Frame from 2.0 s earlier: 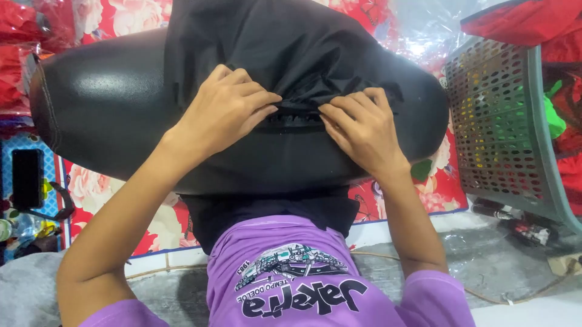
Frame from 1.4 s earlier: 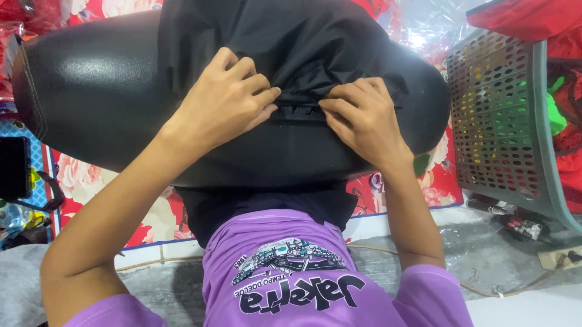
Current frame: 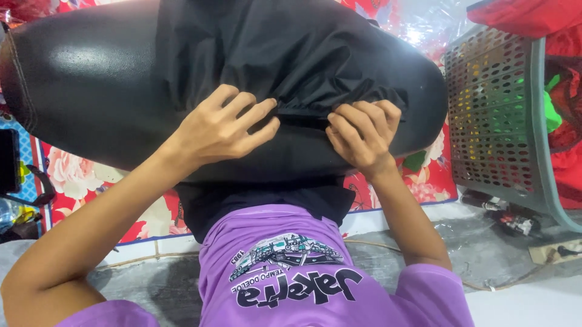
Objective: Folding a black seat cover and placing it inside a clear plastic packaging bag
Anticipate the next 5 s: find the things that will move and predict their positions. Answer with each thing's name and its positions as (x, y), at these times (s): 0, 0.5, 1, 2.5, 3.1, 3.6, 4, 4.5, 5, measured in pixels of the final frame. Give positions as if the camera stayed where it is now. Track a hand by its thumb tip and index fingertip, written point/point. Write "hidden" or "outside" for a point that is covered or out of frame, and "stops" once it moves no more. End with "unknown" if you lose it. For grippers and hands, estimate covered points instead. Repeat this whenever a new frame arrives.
left hand: (273, 123)/(273, 119) (273, 98)/(279, 103) (273, 106)/(277, 102) (309, 120)/(304, 104) (314, 108)/(307, 103) (302, 116)/(300, 114) (294, 108)/(292, 115) stops
right hand: (340, 111)/(331, 117) (335, 109)/(330, 111) (328, 127)/(326, 123) (326, 119)/(325, 115) (335, 114)/(329, 110) (335, 121)/(331, 121) (382, 134)/(415, 113) (392, 128)/(407, 135) (383, 134)/(388, 130)

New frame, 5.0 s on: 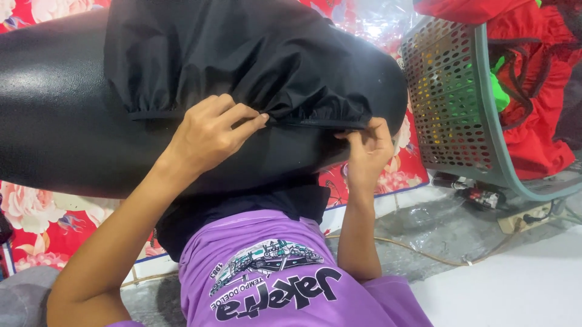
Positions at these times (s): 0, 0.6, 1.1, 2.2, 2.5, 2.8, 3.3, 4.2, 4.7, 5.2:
black fabric seat cover: (241, 62) (232, 66) (234, 65) (250, 74) (246, 72) (243, 72) (251, 76) (249, 84) (246, 80) (244, 67)
left hand: (260, 117)/(257, 122) (254, 124)/(257, 126) (135, 110)/(121, 89) outside/(143, 6) outside/(136, 3) outside/(140, 1) outside (204, 80)/(177, 19) (189, 158)/(156, 146) (125, 75)/(112, 58)
right hand: (351, 132)/(355, 127) (352, 120)/(361, 119) (353, 125)/(363, 127) (369, 130)/(377, 130) (368, 129)/(376, 130) (368, 130)/(377, 128) (366, 133)/(375, 131) (366, 133)/(373, 132) (367, 133)/(377, 132) (344, 149)/(353, 150)

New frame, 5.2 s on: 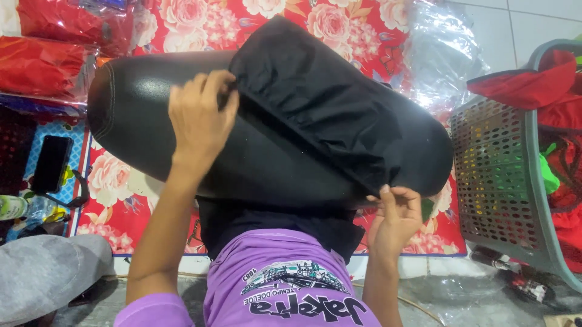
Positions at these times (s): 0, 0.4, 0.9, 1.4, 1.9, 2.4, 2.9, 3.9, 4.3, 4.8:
black fabric seat cover: (318, 102) (291, 98) (290, 107) (292, 117) (292, 120) (295, 123) (300, 122) stops
left hand: (231, 91)/(230, 78) (212, 41)/(213, 39) (265, 163)/(270, 181) (273, 171)/(260, 187) (269, 176)/(272, 184) (269, 204)/(268, 187) (285, 153)/(262, 175) (321, 181)/(321, 139) (309, 178)/(307, 136) (309, 179)/(306, 134)
right hand: (386, 188)/(394, 191) (306, 206)/(320, 207) (288, 218)/(304, 218) (295, 238)/(319, 218) (307, 207)/(282, 192) (315, 198)/(297, 184) (314, 148)/(317, 156) (315, 150)/(315, 155) (303, 163)/(308, 155) (315, 199)/(302, 166)

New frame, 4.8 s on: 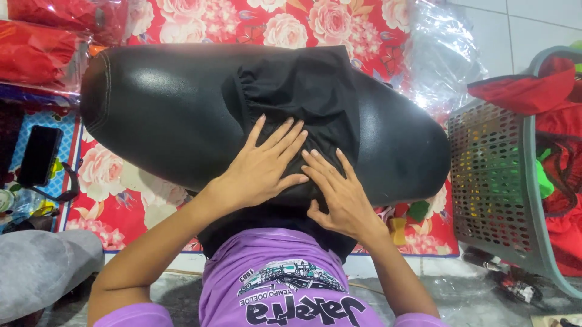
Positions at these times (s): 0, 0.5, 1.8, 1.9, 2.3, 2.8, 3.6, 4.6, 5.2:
black fabric seat cover: (300, 120) (301, 123) (318, 140) (319, 141) (324, 149) (320, 140) (315, 138) stops
left hand: (307, 179)/(306, 134) (291, 221)/(294, 152) (295, 122)/(281, 111) (293, 120)/(278, 120) (294, 127)/(276, 130) (291, 109)/(272, 108) (309, 113)/(304, 99) (284, 113)/(275, 116) (320, 163)/(322, 115)
right hand: (313, 200)/(301, 166) (322, 181)/(306, 164) (373, 131)/(361, 136) (374, 132)/(361, 139) (362, 147)/(367, 141) (371, 129)/(374, 120) (366, 131)/(352, 113) (357, 133)/(345, 121) (356, 132)/(348, 115)

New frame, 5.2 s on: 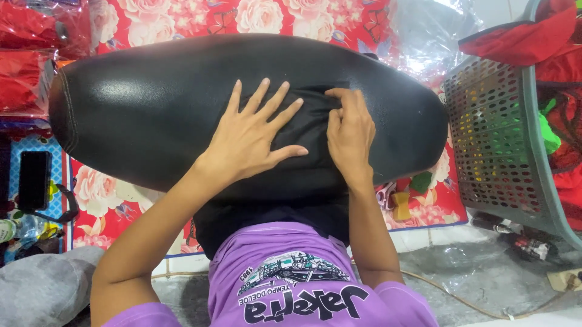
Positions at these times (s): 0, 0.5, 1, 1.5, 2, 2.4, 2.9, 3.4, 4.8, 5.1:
black fabric seat cover: (296, 127) (301, 124) (309, 123) (314, 124) (316, 123) (309, 123) (296, 125) (293, 126) (275, 121) (291, 108)
left hand: (305, 151)/(302, 99) (302, 150)/(298, 99) (303, 151)/(300, 99) (303, 151)/(301, 100) (304, 152)/(301, 100) (298, 151)/(299, 101) (275, 122)/(264, 79) (261, 113)/(241, 92) (341, 189)/(342, 167) (329, 199)/(337, 159)
right hand: (341, 112)/(330, 95) (354, 134)/(365, 121) (353, 141)/(358, 136) (357, 98)/(358, 84) (375, 86)/(376, 59) (286, 145)/(293, 104) (296, 135)/(302, 95) (295, 135)/(300, 94) (324, 157)/(301, 142) (338, 153)/(326, 144)

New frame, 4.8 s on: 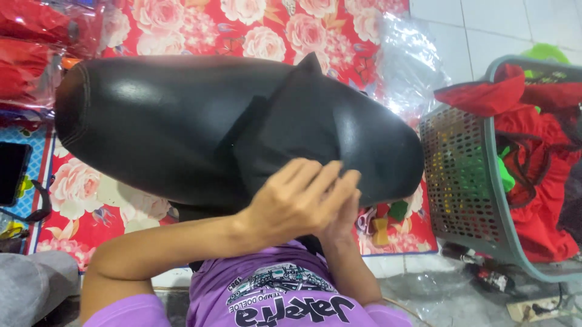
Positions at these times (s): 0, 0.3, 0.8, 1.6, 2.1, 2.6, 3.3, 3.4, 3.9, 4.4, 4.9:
black fabric seat cover: (293, 132) (301, 125) (285, 142) (292, 144) (291, 143) (291, 147) (288, 150) (289, 148) (289, 147) (281, 145) (280, 145)
left hand: (355, 191)/(353, 174) (333, 206)/(345, 169) (291, 189)/(260, 166) (246, 110)/(234, 91) (237, 104)/(242, 111) (243, 109)/(237, 112) (235, 119)/(230, 123) (240, 111)/(227, 121) (247, 100)/(231, 108) (281, 71)/(273, 82) (283, 80)/(267, 81)
right hand: (330, 169)/(306, 155) (334, 171)/(324, 162) (311, 170)/(300, 162) (314, 180)/(325, 158) (326, 181)/(330, 161) (329, 175)/(330, 157) (323, 175)/(324, 160) (322, 175)/(325, 160) (319, 174)/(324, 160) stops

